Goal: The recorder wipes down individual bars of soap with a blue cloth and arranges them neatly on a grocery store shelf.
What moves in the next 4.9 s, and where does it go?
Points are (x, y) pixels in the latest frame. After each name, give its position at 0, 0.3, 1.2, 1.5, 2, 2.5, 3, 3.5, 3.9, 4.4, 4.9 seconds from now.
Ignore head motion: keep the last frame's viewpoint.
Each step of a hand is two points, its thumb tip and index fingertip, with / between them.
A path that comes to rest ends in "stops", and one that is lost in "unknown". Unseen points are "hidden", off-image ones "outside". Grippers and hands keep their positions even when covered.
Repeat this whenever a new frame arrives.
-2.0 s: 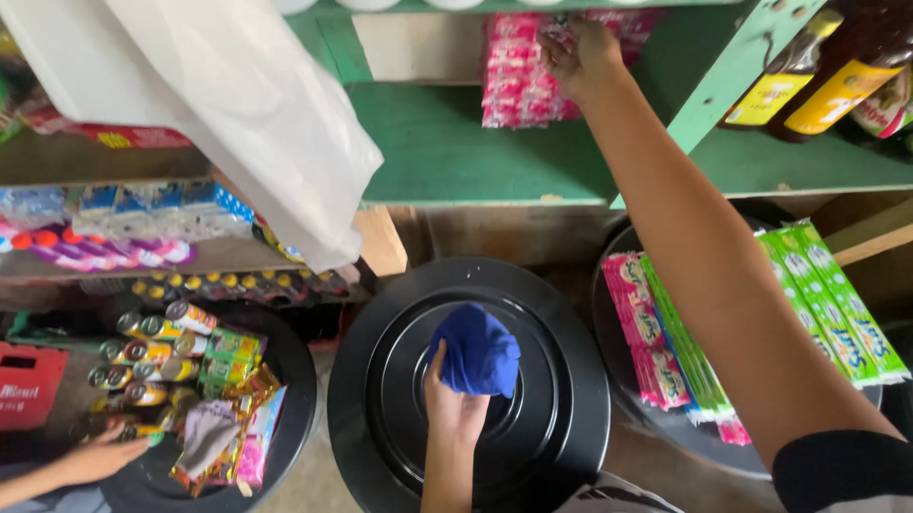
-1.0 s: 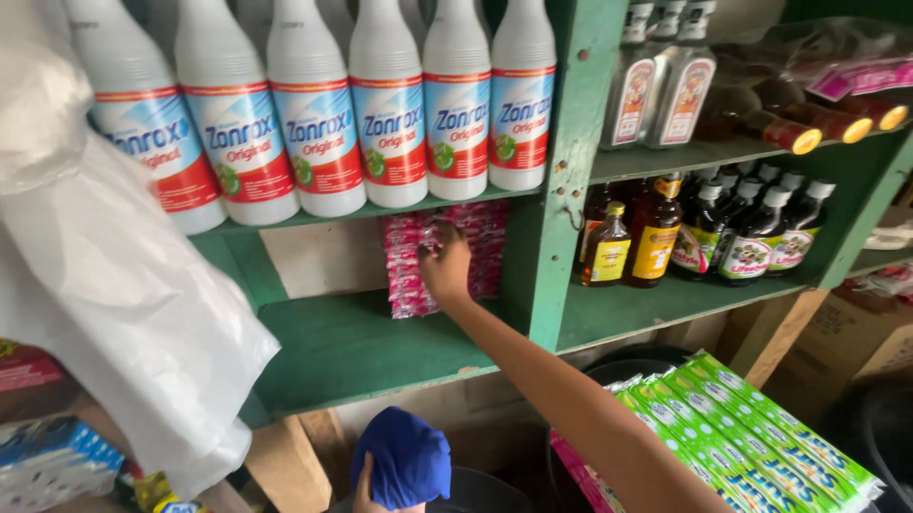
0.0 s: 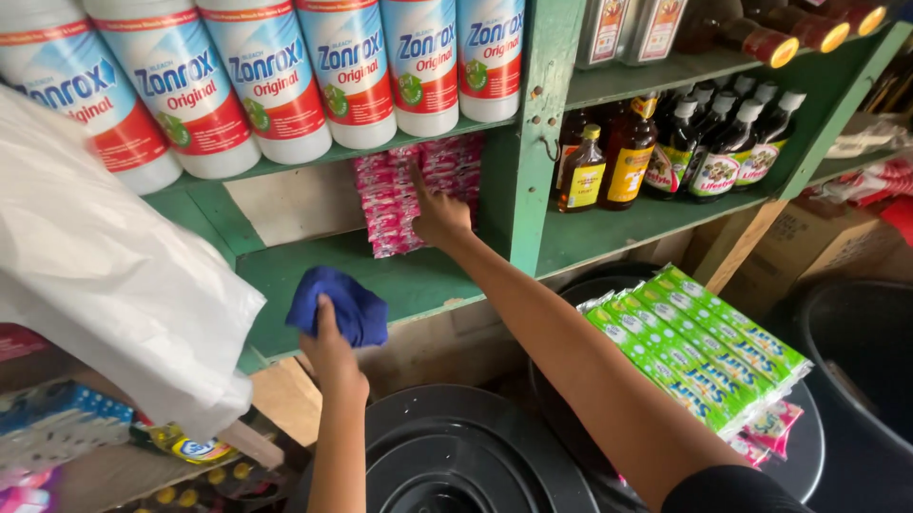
blue cloth: (340, 306) (320, 293) (370, 412) (508, 395) (667, 395) (660, 422) (561, 443) (354, 492) (287, 498) (274, 511) outside
pink wrapped soap bar: (747, 449) (747, 449) (747, 449) (747, 449) (676, 432) (710, 427) (528, 416) outside outside (247, 511) outside
left hand: (324, 288)/(312, 296) (321, 284)/(314, 283) (356, 387)/(351, 395) (512, 373)/(493, 373) (679, 376)/(655, 383) (663, 382)/(640, 407) (605, 480)/(588, 436) (391, 512)/(368, 479) outside/(299, 485) outside/(290, 499) outside/(291, 504)
right hand: (418, 223)/(413, 173) (422, 228)/(416, 179) (456, 369)/(467, 355) (645, 500)/(635, 478) (681, 427)/(691, 435) (728, 424)/(715, 427) (553, 421)/(546, 423) (406, 496)/(387, 501) (354, 481)/(332, 495) (319, 476)/(296, 493) (360, 472)/(346, 496)

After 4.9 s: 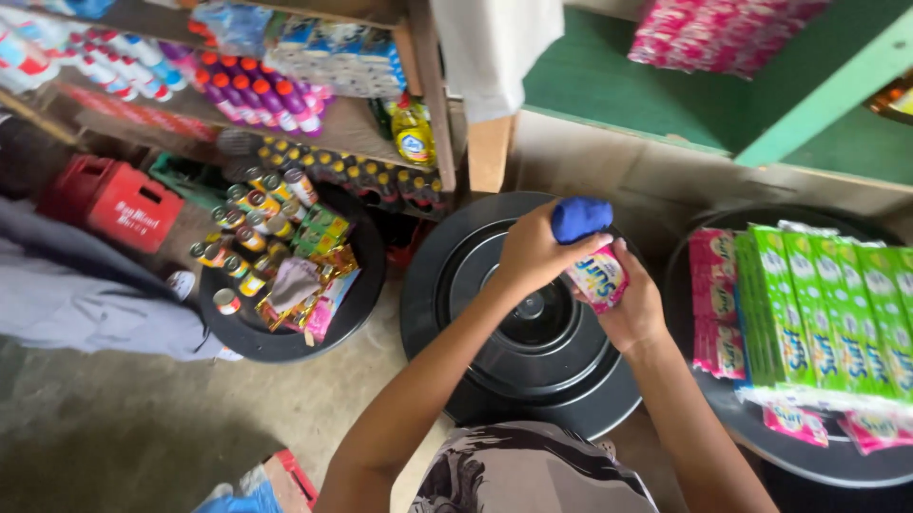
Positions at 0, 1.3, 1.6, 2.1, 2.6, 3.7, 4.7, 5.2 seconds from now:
blue cloth: (581, 219) (543, 302) (533, 235) (579, 96) (576, 100) (571, 104) (574, 111) (572, 113)
pink wrapped soap bar: (596, 275) (564, 227) (652, 142) outside outside outside outside outside
left hand: (606, 246)/(583, 221) (529, 253)/(555, 260) (530, 199)/(548, 202) (567, 117)/(572, 83) (563, 127)/(574, 95) (558, 134)/(566, 101) (561, 139)/(570, 107) (557, 142)/(565, 110)
right hand: (625, 237)/(599, 248) (576, 279)/(572, 264) (651, 200)/(641, 190) outside outside outside outside outside

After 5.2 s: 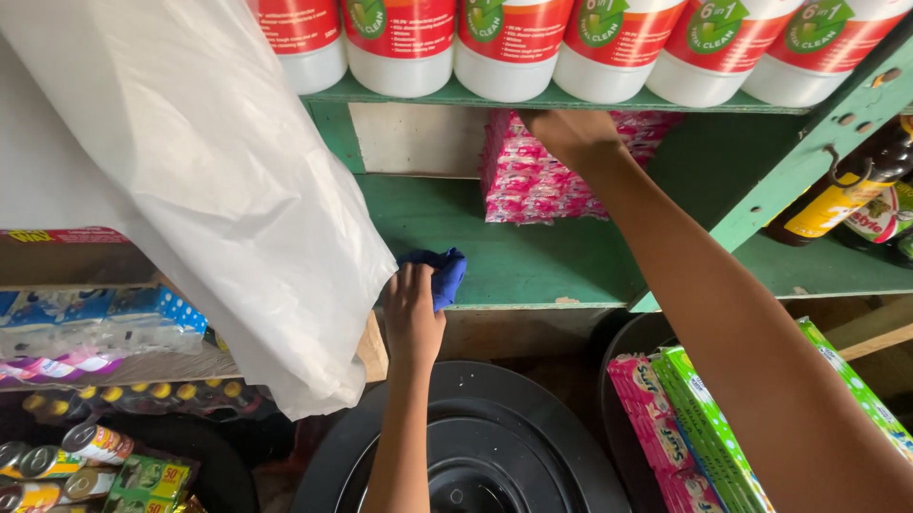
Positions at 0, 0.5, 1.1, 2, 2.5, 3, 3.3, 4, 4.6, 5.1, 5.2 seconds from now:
blue cloth: (441, 275) (441, 275) (440, 274) (437, 274) (434, 274) (433, 272) (433, 270) (431, 262) (705, 498) outside outside
left hand: (435, 310)/(432, 277) (432, 306)/(431, 276) (435, 303)/(434, 276) (434, 302)/(434, 277) (427, 305)/(430, 273) (424, 303)/(426, 274) (426, 300)/(428, 273) (421, 272)/(422, 260) (714, 501)/(684, 486) outside outside
right hand: (547, 112)/(530, 97) (552, 108)/(549, 100) (543, 117)/(539, 111) (476, 144)/(461, 128) (512, 133)/(505, 122) (493, 146)/(503, 123) (499, 219)/(469, 189) outside outside outside outside

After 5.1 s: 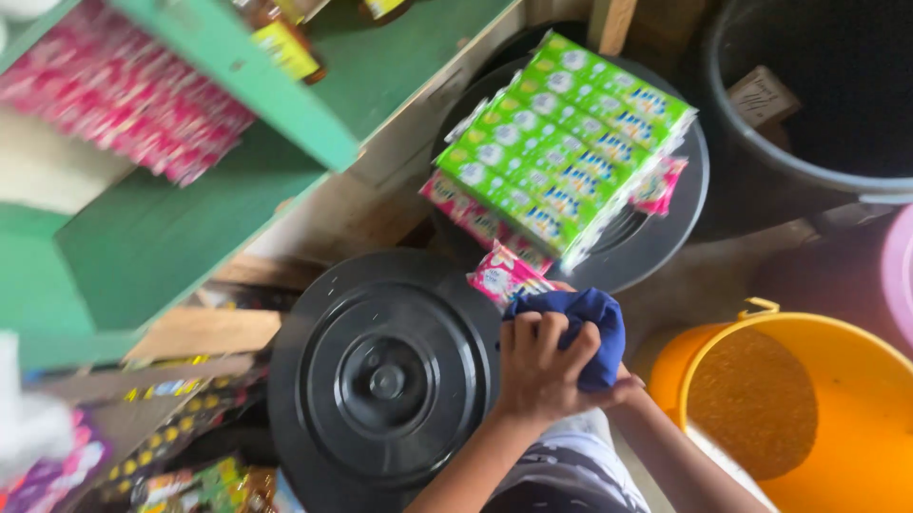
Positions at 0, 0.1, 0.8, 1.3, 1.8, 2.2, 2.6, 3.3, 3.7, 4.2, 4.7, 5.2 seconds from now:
blue cloth: (578, 331) (504, 354) (230, 502) (209, 444) (119, 393) (138, 338) (147, 370) (188, 396) (214, 393) (225, 403) stops
pink wrapped soap bar: (508, 278) (451, 322) (278, 510) (298, 438) (138, 332) (111, 253) (109, 77) (76, 85) (89, 72) (126, 57) (131, 58) (134, 68)
left hand: (641, 378)/(589, 330) (511, 374)/(490, 351) (169, 506)/(233, 453) (240, 439)/(229, 425) (139, 370)/(155, 362) (98, 322)/(115, 294) (121, 360)/(132, 341) (164, 387)/(179, 372) (189, 383)/(210, 371) (202, 393)/(224, 379) (203, 402)/(223, 385) (206, 395)/(227, 382)
right hand: (570, 313)/(562, 291) (515, 357)/(504, 341) (304, 491)/(298, 491) (362, 400)/(364, 395) (201, 329)/(214, 339) (143, 257)/(153, 272) (62, 42)/(60, 57) (42, 112)/(43, 72) (94, 105)/(66, 86) (119, 71)/(102, 44) (122, 69)/(106, 49) (132, 81)/(107, 66)

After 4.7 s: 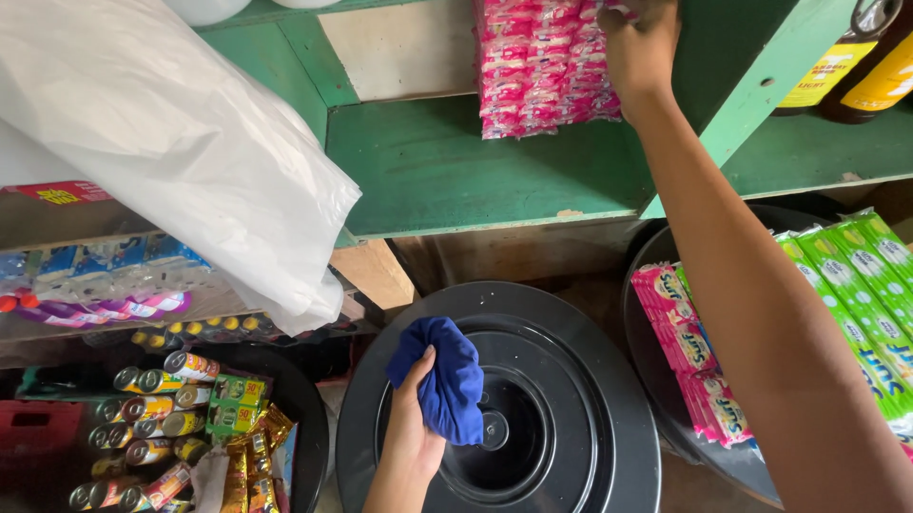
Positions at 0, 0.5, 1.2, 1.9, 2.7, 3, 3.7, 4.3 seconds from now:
blue cloth: (441, 378) (446, 373) (432, 394) (447, 393) (446, 256) (438, 182) (437, 178) (437, 173)
pink wrapped soap bar: (613, 11) (631, 22) hidden hidden hidden hidden hidden hidden
left hand: (429, 355)/(448, 348) (433, 349)/(453, 347) (422, 369)/(444, 369) (436, 369)/(455, 367) (475, 234)/(459, 227) (455, 191)/(428, 180) stops
right hand: (609, 16)/outside (628, 32)/(629, 8) (563, 135)/(570, 131) (560, 137)/(546, 142) (557, 135)/(544, 143) (560, 134)/(554, 136) (560, 131)/(557, 131) (526, 132)/(535, 133)

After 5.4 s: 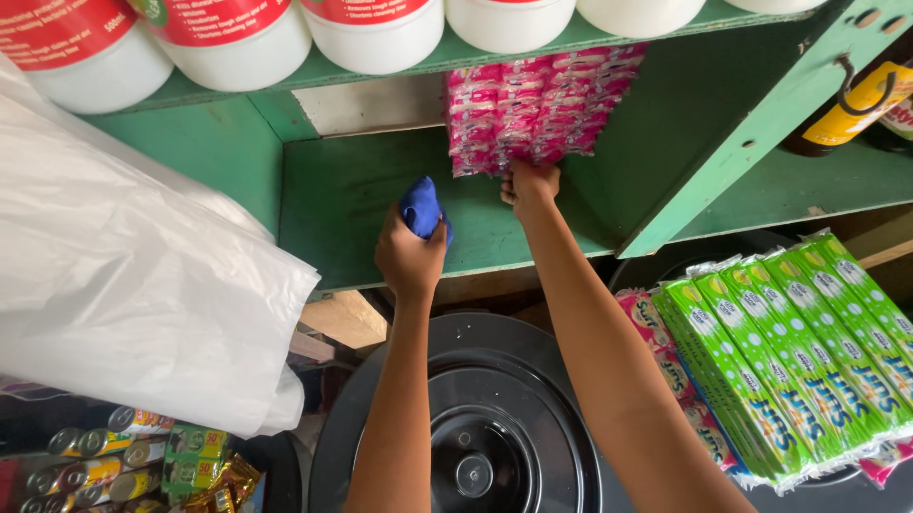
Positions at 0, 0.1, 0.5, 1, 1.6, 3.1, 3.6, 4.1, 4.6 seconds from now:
blue cloth: (422, 208) (422, 209) (425, 206) (423, 206) (426, 201) (435, 201) (558, 330) (781, 434) (790, 458)
pink wrapped soap bar: (887, 462) (887, 462) (887, 462) (887, 462) (887, 462) (887, 462) (887, 462) (837, 429) (799, 419)
left hand: (441, 220)/(416, 215) (441, 221)/(416, 218) (442, 218)/(419, 214) (440, 218)/(413, 213) (444, 214)/(420, 209) (452, 215)/(422, 201) (565, 342)/(531, 327) (814, 425)/(738, 420) (834, 438)/(747, 420)
right hand: (515, 166)/(513, 170) (514, 167)/(512, 171) (484, 174)/(487, 182) (474, 163)/(475, 170) (475, 164)/(474, 170) (514, 204)/(508, 200) outside (827, 438)/(851, 461) (788, 417)/(780, 429)

